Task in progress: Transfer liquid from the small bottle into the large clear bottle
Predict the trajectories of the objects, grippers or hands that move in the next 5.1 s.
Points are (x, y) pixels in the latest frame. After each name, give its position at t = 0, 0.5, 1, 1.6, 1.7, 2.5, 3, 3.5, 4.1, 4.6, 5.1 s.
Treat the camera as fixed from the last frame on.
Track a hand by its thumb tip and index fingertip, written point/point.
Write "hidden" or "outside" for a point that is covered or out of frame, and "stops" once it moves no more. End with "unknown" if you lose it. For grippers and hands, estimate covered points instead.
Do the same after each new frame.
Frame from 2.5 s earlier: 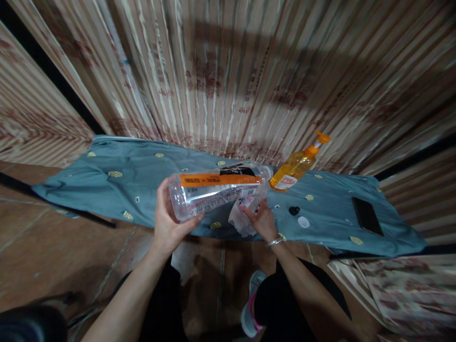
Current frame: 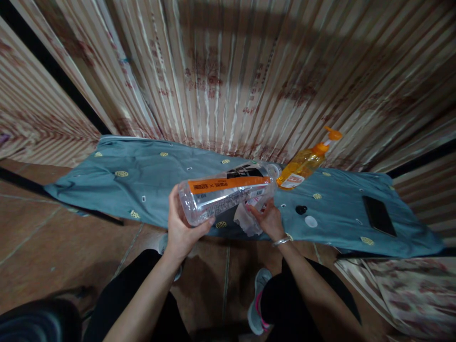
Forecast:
large clear bottle with orange label: (227, 194) (228, 195) (227, 195) (225, 193) (226, 192) (224, 187) stops
left hand: (217, 219)/(186, 184) (218, 219)/(185, 185) (218, 219)/(184, 186) (217, 218)/(186, 182) (217, 218)/(187, 181) (209, 208)/(185, 173) (209, 206)/(187, 176) (208, 205)/(185, 171) stops

